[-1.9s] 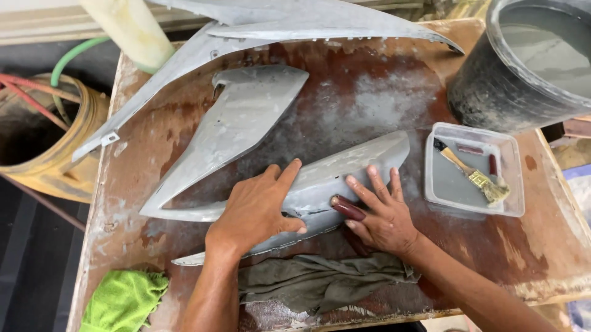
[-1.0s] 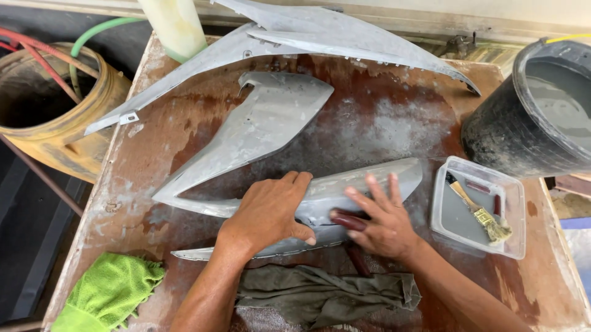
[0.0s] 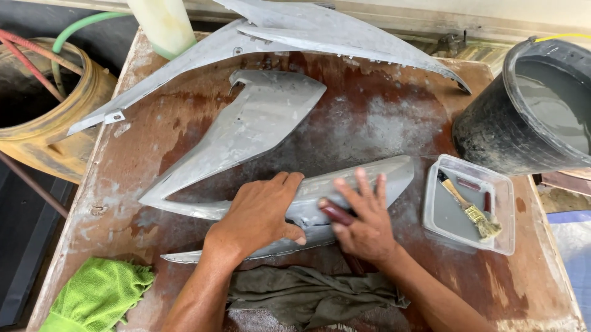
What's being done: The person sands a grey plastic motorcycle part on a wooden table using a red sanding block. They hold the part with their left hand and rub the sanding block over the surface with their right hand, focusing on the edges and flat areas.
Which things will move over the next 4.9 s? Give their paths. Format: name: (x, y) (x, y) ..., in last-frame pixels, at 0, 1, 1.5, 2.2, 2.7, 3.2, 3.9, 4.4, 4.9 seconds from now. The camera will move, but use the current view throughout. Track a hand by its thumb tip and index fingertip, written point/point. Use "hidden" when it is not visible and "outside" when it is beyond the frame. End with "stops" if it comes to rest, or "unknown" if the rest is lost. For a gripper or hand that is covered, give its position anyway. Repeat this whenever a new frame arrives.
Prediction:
red sanding block: (336, 212) (330, 209) (334, 219) (362, 221) (350, 222) (367, 222) (359, 221) (368, 213) (349, 208)
grey forked plastic motorcycle fairing: (309, 196) (308, 196) (310, 198) (317, 197) (315, 199) (318, 196) (318, 195) (326, 190) (329, 187)
left hand: (300, 243)/(297, 182) (300, 240)/(298, 179) (300, 239)/(298, 177) (302, 239)/(300, 178) (302, 237)/(301, 178) (304, 240)/(300, 178) (303, 234)/(294, 174) (309, 232)/(310, 166) (312, 229)/(318, 167)
right hand: (333, 220)/(320, 201) (324, 218)/(316, 197) (328, 226)/(319, 209) (359, 226)/(351, 217) (347, 228)/(340, 220) (362, 228)/(355, 218) (352, 233)/(345, 244) (359, 223)/(356, 243) (340, 221)/(337, 241)

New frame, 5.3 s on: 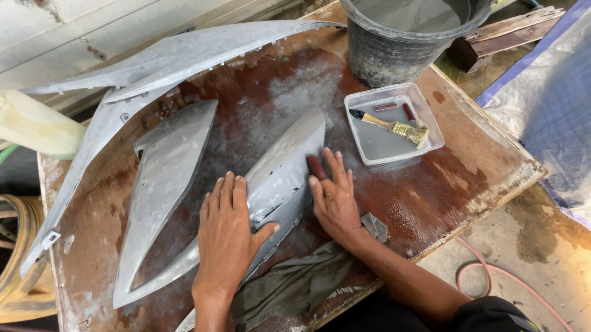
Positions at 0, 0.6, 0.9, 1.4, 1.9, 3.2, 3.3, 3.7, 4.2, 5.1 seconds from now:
red sanding block: (316, 168) (307, 165) (304, 167) (310, 160) (306, 158) (322, 132) (319, 152) (323, 125) (323, 145) (318, 174)
right hand: (311, 181)/(312, 195) (305, 177)/(305, 192) (304, 179)/(299, 180) (308, 172)/(311, 191) (306, 169)/(301, 168) (316, 144)/(315, 150) (315, 164)/(315, 181) (317, 136)/(318, 150) (318, 158)/(318, 175) (314, 190)/(315, 208)

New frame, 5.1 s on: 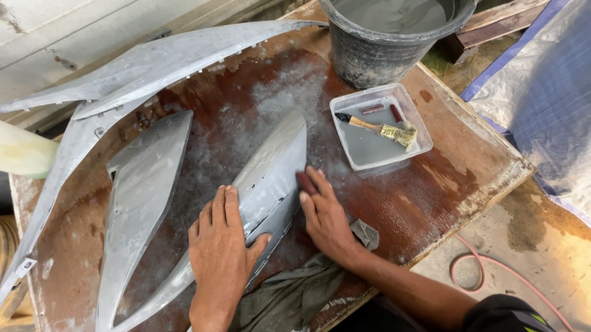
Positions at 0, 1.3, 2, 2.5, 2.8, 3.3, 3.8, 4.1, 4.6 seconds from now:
red sanding block: (306, 183) (289, 197) (302, 157) (302, 152) (267, 210) (261, 205) (275, 172) (298, 128) (306, 127)
grey forked plastic motorcycle fairing: (256, 195) (255, 196) (254, 196) (255, 197) (248, 194) (244, 191) (254, 201) stops
right hand: (302, 200)/(304, 218) (288, 212)/(284, 202) (298, 173)/(307, 192) (299, 166)/(306, 180) (268, 224)/(255, 207) (263, 220)/(248, 200) (275, 188)/(273, 183) (295, 140)/(295, 127) (302, 137)/(303, 127)

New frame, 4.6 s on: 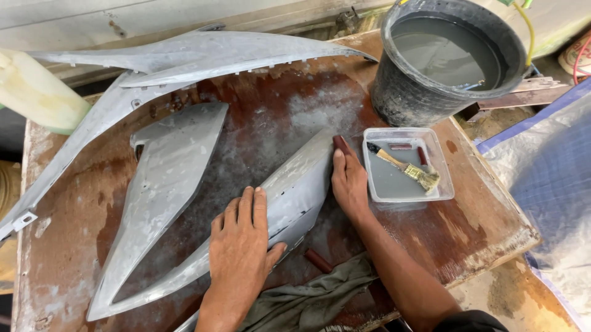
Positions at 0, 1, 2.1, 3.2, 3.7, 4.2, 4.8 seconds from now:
red sanding block: (342, 146) (341, 140) (309, 170) (299, 188) (296, 176) (297, 165) (318, 144)
grey forked plastic motorcycle fairing: (281, 203) (281, 202) (282, 209) (248, 230) (248, 227) (249, 228) (256, 221)
left hand: (282, 247)/(259, 191) (284, 249)/(259, 193) (289, 248)/(261, 193) (243, 265)/(219, 233) (244, 264)/(218, 230) (241, 265)/(215, 262) (256, 256)/(220, 211)
right hand: (338, 154)/(336, 145) (340, 141)/(337, 133) (311, 183)/(304, 174) (297, 201)/(292, 197) (293, 186)/(298, 198) (297, 172)/(295, 190) (320, 152)/(317, 158)

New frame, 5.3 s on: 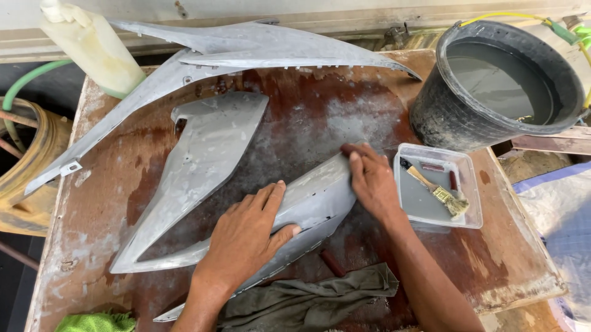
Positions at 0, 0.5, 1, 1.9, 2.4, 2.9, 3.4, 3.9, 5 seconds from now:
red sanding block: (352, 150) (351, 167) (335, 215) (305, 229) (293, 231) (293, 230) (316, 223) (278, 228) (242, 236)
grey forked plastic motorcycle fairing: (295, 205) (299, 203) (299, 204) (286, 207) (281, 213) (276, 220) (278, 210) (256, 215) (228, 226)
left hand: (296, 226)/(277, 185) (294, 217)/(277, 187) (281, 206)/(278, 183) (273, 206)/(276, 190) (264, 201)/(283, 189) (258, 205)/(281, 193) (103, 227)/(110, 211) (134, 215)/(148, 236) (133, 219)/(143, 237)
right hand: (352, 157)/(343, 155) (353, 176)/(340, 173) (330, 225)/(324, 212) (307, 236)/(292, 228) (296, 239)/(287, 231) (294, 237)/(285, 230) (317, 235)/(310, 223) (281, 238)/(266, 228) (245, 244)/(234, 239)

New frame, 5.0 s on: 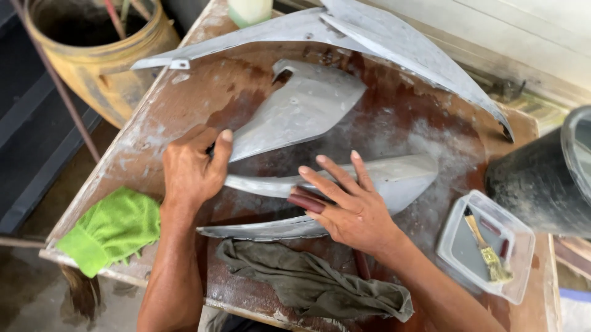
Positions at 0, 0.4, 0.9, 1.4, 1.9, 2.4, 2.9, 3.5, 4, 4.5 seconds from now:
red sanding block: (307, 200) (355, 204) (362, 198) (359, 196) (349, 200) (354, 202) (353, 210) (260, 206) (348, 187) (422, 168)
grey forked plastic motorcycle fairing: (295, 184) (334, 185) (333, 183) (330, 183) (326, 183) (326, 184) (326, 184) (339, 185) (327, 191) (355, 179)
left hand: (225, 134)/(219, 156) (230, 131)/(226, 154) (226, 131)/(225, 154) (229, 133)/(225, 156) (231, 136)/(230, 153) (232, 136)/(229, 152) (230, 136)/(230, 154) (224, 140)/(222, 154) (237, 141)/(234, 158) (237, 129)/(238, 121)
right hand: (306, 208)/(297, 198) (350, 215)/(340, 199) (354, 209)/(345, 189) (354, 206)/(347, 192) (343, 207)/(336, 194) (352, 211)/(344, 199) (357, 215)/(350, 209) (272, 205)/(249, 198) (338, 198)/(335, 196) (419, 176)/(410, 167)

